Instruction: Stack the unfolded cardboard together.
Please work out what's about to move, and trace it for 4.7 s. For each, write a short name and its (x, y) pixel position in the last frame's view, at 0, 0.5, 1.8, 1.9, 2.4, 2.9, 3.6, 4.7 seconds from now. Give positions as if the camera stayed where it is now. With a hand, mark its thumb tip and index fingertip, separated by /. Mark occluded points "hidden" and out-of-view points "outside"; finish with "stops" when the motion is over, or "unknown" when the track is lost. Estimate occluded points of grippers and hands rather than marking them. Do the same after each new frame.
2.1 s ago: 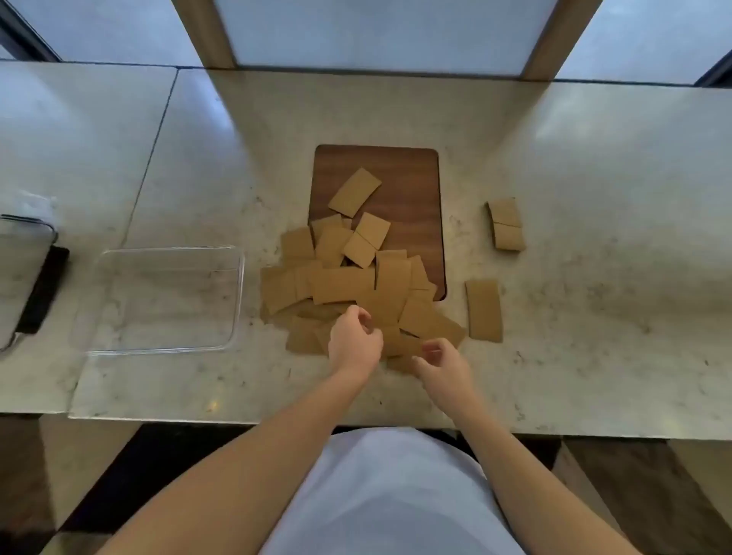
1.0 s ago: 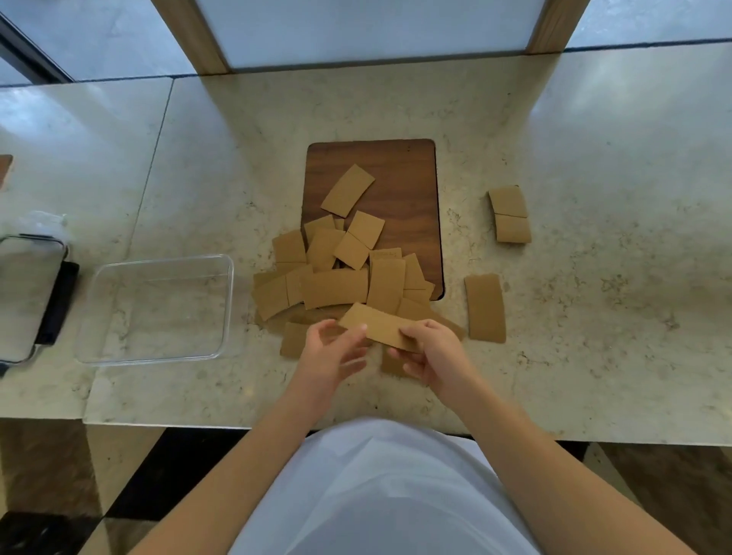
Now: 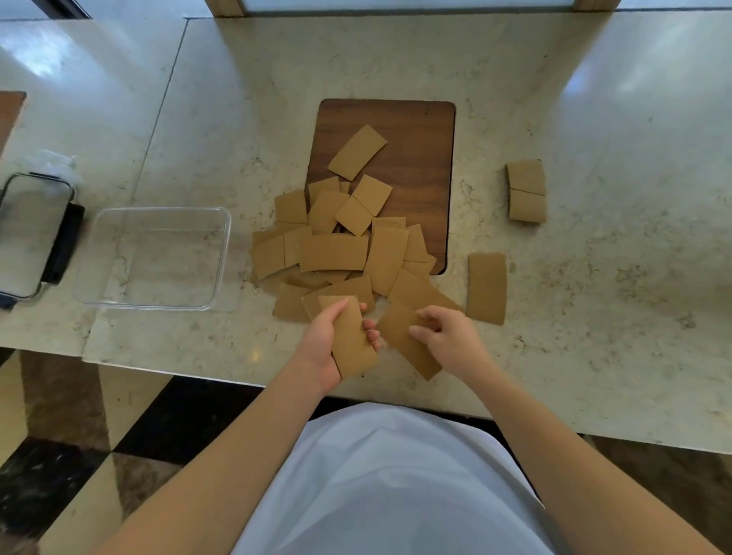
stack of cardboard sleeves: (350, 336) (377, 346) (391, 358) (389, 356) (380, 323) (377, 335) (364, 345) (374, 328)
brown cardboard sleeve: (409, 340) (408, 312) (401, 298) (401, 291) (396, 301) hidden hidden hidden
brown cardboard sleeve: (486, 287) (486, 287) (486, 287) (486, 287) (486, 287) (486, 287) (486, 287) (464, 292)
left hand: (353, 303)/(368, 313) (356, 296)/(400, 318) (408, 364)/(415, 326) (406, 360)/(406, 331) (370, 295)/(374, 296) (364, 283)/(392, 287) (366, 301)/(380, 304) (372, 285)/(385, 292)
right hand: (408, 325)/(410, 316) (411, 325)/(405, 316) (419, 305)/(411, 299) (411, 304)/(403, 303) (413, 310)/(408, 301) (419, 338)/(396, 326) (425, 296)/(422, 308) (464, 276)/(482, 276)

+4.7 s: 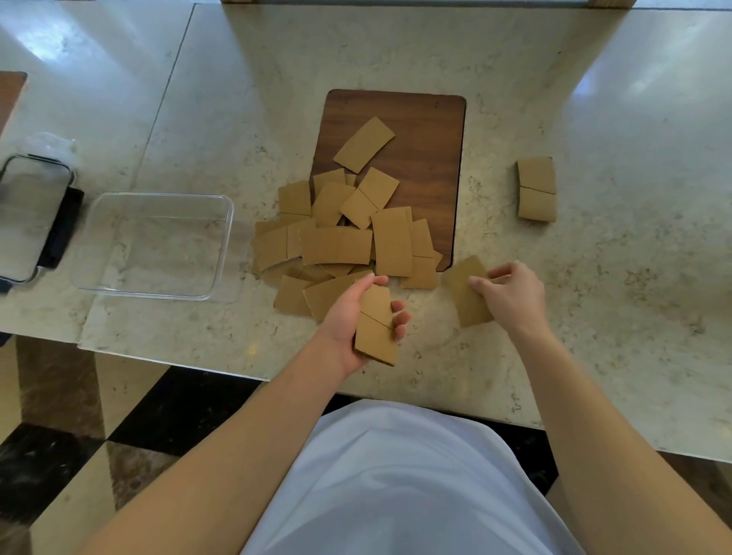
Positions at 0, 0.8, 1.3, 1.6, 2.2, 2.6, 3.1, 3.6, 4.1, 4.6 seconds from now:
stack of cardboard sleeves: (376, 324) (346, 321) (333, 316) (321, 315) (309, 303) (311, 307) (319, 315) (312, 305) (315, 315) (324, 319)
brown cardboard sleeve: (470, 291) (346, 312) hidden hidden hidden hidden hidden hidden hidden hidden
brown cardboard sleeve: (392, 243) (392, 243) (392, 243) (389, 237) (390, 257) (379, 245) (325, 304) hidden hidden hidden
brown cardboard sleeve: hidden hidden hidden hidden hidden hidden (380, 249) (384, 248) (383, 231) (325, 310)
left hand: (377, 280)/(390, 287) (326, 267)/(368, 279) (318, 253)/(357, 270) (296, 245)/(339, 264) (296, 254)/(325, 255) (302, 254)/(335, 265) (312, 259)/(343, 271) (315, 256)/(336, 268) (322, 271)/(339, 279) (327, 255)/(352, 269)
right hand: (470, 274)/(489, 274) (375, 317)/(361, 305) (366, 282)/(357, 292) (373, 244)/(409, 231) (394, 258)/(407, 252) (381, 262)/(385, 259) (352, 313)/(334, 309) (366, 258)/(416, 241) (375, 238)/(381, 251) (353, 310)/(320, 290)

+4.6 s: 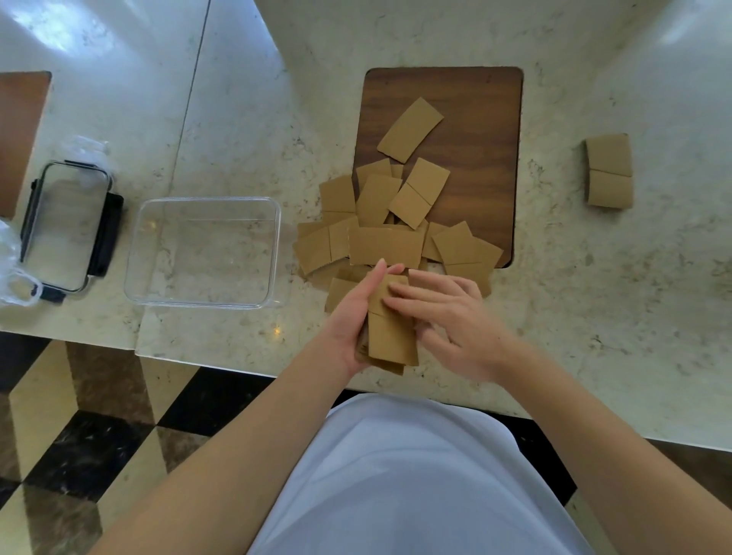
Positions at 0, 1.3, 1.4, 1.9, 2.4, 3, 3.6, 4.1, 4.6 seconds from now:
stack of cardboard sleeves: (387, 327) (383, 312) (381, 312) (379, 314) (359, 315) (355, 326) (359, 321) (337, 339) (345, 348)
brown cardboard sleeve: (483, 259) (458, 244) (456, 243) (445, 264) hidden hidden hidden hidden hidden
brown cardboard sleeve: (385, 246) (385, 246) (385, 246) (385, 246) (384, 245) (389, 231) (396, 240) stops
brown cardboard sleeve: hidden hidden hidden hidden (406, 309) (406, 309) (395, 307) (387, 306) (357, 317)
left hand: (387, 260)/(412, 273) (383, 261)/(401, 260) (369, 254)/(397, 257) (377, 262)/(394, 267) (355, 266)/(371, 269) (350, 285)/(367, 284) (366, 302)/(363, 274) (339, 299)/(346, 299) (330, 295)/(354, 303)
right hand: (421, 320)/(383, 299) (456, 249)/(483, 228) (452, 255)/(482, 231) (460, 246)/(456, 255) (388, 256)/(399, 221) (372, 250)/(401, 222) (377, 286)/(384, 311) (387, 320)/(404, 290) (384, 308)/(368, 303)

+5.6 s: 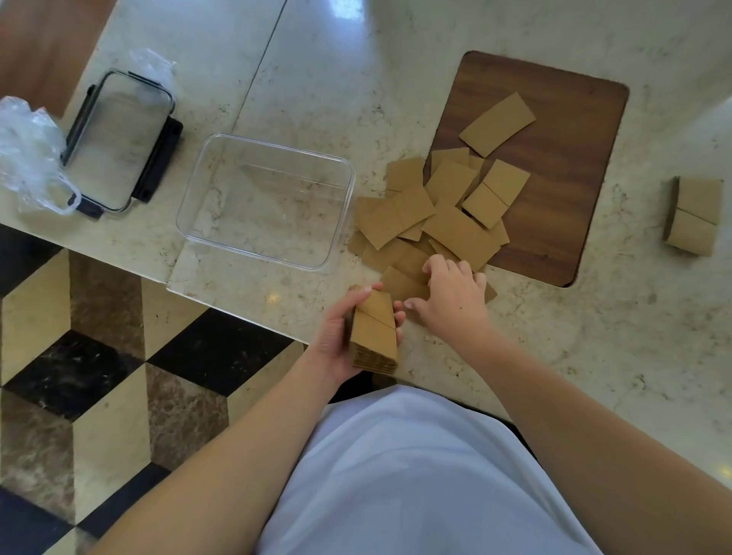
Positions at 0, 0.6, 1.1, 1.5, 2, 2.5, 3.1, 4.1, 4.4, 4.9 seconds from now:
stack of cardboard sleeves: (373, 331) (376, 332) (395, 302) (384, 305) (369, 304) (387, 308) (410, 284) (412, 295) (416, 283) (414, 273)
brown cardboard sleeve: (462, 237) (462, 237) (462, 237) (462, 237) (462, 237) (462, 237) (455, 225) (438, 272) (485, 240) (444, 264)
brown cardboard sleeve: (407, 287) (444, 299) (419, 284) (398, 293) hidden hidden hidden hidden hidden hidden
brown cardboard sleeve: hidden (417, 257) (417, 257) (417, 257) (396, 251) (442, 264) hidden hidden hidden hidden
left hand: (381, 291)/(389, 291) (379, 293)/(394, 283) (408, 270)/(408, 252) (393, 252)/(393, 253) (371, 265)/(380, 257) (388, 267)/(399, 258) (405, 230)/(423, 236) (420, 237)/(440, 242) (436, 240)/(428, 229) (450, 239)/(433, 209)
right hand: (404, 298)/(424, 277) (448, 296)/(452, 308) (420, 304)/(408, 302) (433, 275)/(419, 335) (393, 273)/(417, 243) (429, 285)/(460, 265) (449, 247)/(476, 220) (439, 252)/(436, 269) (468, 250)/(463, 250) (450, 258)/(435, 294)

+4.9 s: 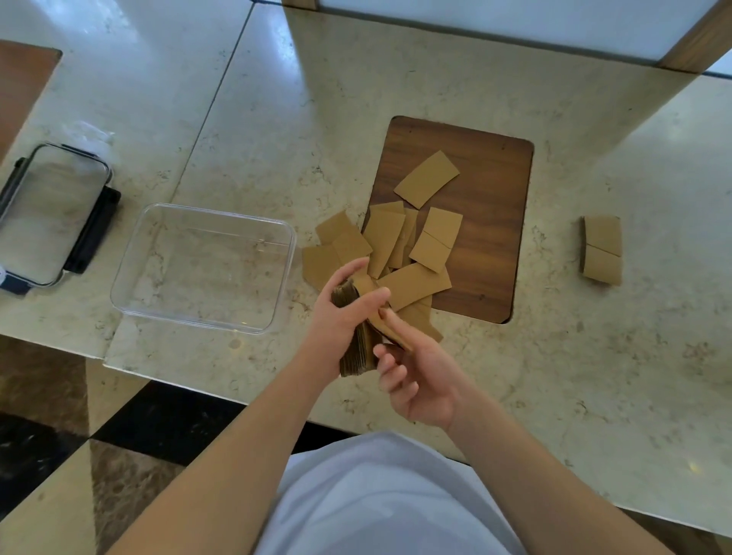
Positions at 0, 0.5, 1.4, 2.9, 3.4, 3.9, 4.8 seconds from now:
stack of cardboard sleeves: (357, 330) (348, 329) (355, 340) (352, 361) (344, 362) (322, 372) (330, 336)
brown cardboard sleeve: (415, 283) (400, 283) (386, 321) hidden hidden hidden hidden
brown cardboard sleeve: (421, 320) (421, 320) hidden (417, 336) (357, 351) hidden hidden
left hand: (386, 295)/(370, 265) (349, 294)/(359, 279) (360, 305)/(380, 306) (361, 329)/(359, 312) (347, 328)/(351, 311) (320, 338)/(321, 322) (327, 298)/(337, 288)
right hand: (387, 314)/(375, 352) (412, 299)/(407, 259) (384, 304)/(369, 318) (416, 330)/(414, 343) (362, 327)/(377, 364) (348, 318)/(363, 305) (338, 267)/(330, 225)

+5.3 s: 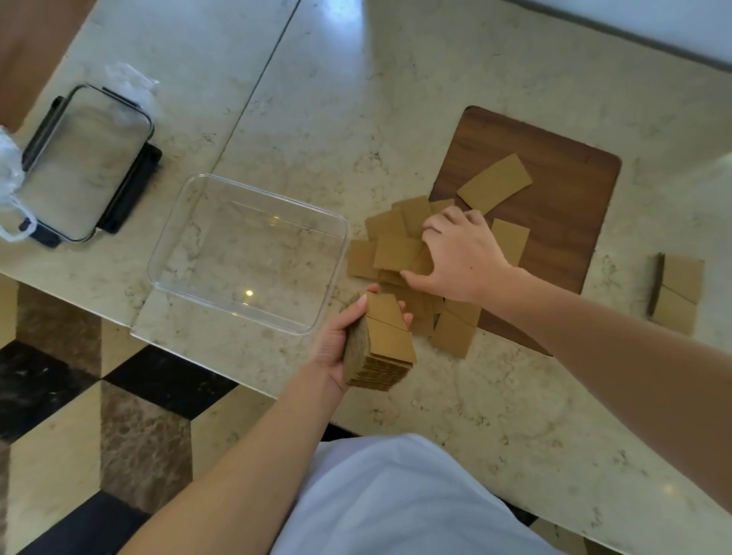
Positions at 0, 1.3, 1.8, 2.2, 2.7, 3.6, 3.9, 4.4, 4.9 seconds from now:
stack of cardboard sleeves: (379, 341) (382, 340) (385, 335) (381, 333) (386, 332) (390, 324) (388, 318) (396, 320) (401, 321)
brown cardboard sleeve: (365, 261) (403, 280) (394, 319) hidden hidden hidden hidden hidden hidden
brown cardboard sleeve: (385, 225) (385, 225) (385, 225) (381, 234) (425, 278) hidden hidden hidden hidden
brown cardboard sleeve: (413, 214) (413, 214) (413, 214) (413, 214) (413, 214) (410, 218) (414, 217) (458, 254) (446, 264)
left hand: (382, 302)/(386, 291) (381, 303)/(384, 285) (384, 301)/(386, 285) (382, 296)/(382, 283) (388, 293)/(389, 283) (380, 278)/(393, 274) (378, 273)/(392, 271) (391, 274)/(401, 272) (408, 278)/(416, 283)
right hand: (402, 272)/(432, 242) (391, 304)/(414, 257) (390, 283)/(401, 288) (375, 255)/(405, 227) (429, 264)/(425, 285) (389, 244)/(439, 213) (399, 242)/(438, 216) (462, 241)/(468, 284) (471, 286)/(464, 266)

